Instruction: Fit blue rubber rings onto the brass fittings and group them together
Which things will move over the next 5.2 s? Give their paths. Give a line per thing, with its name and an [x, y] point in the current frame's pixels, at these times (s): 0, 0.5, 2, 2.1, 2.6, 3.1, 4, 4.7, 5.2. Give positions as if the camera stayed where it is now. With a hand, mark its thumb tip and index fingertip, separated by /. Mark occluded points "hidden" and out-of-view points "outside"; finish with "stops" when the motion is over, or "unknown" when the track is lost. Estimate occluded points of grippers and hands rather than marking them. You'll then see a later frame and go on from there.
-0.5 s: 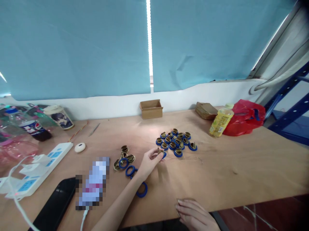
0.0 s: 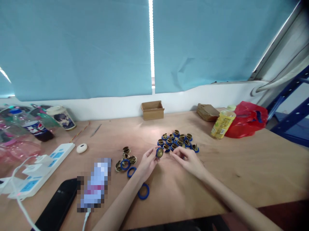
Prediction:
brass fitting with blue rubber ring: [159, 153] [163, 155] [161, 156] [161, 156] [161, 157] [161, 157] [160, 156] [162, 158] [161, 156]
left hand: [157, 149]/[161, 149] [161, 151]/[162, 150] [161, 151]/[163, 153] [162, 152]/[163, 153] [160, 156]/[159, 154] [160, 157]/[159, 155] [160, 153]/[161, 152] [162, 155]/[163, 154] [165, 159]/[163, 149]
right hand: [172, 154]/[174, 158] [167, 150]/[169, 155] [162, 159]/[166, 162] [163, 161]/[165, 164] [163, 163]/[163, 167] [164, 162]/[162, 166] [164, 155]/[171, 160] [166, 159]/[168, 162] [168, 152]/[165, 152]

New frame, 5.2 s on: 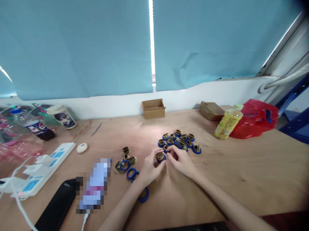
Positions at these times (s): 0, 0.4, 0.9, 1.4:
brass fitting with blue rubber ring: [161, 157] [162, 162] [167, 151] [185, 127]
left hand: [165, 161]/[163, 151] [166, 166]/[168, 155] [165, 166]/[166, 153] [166, 167]/[166, 154]
right hand: [168, 154]/[166, 153] [165, 159]/[163, 160] [172, 151]/[169, 151] [187, 124]/[187, 126]

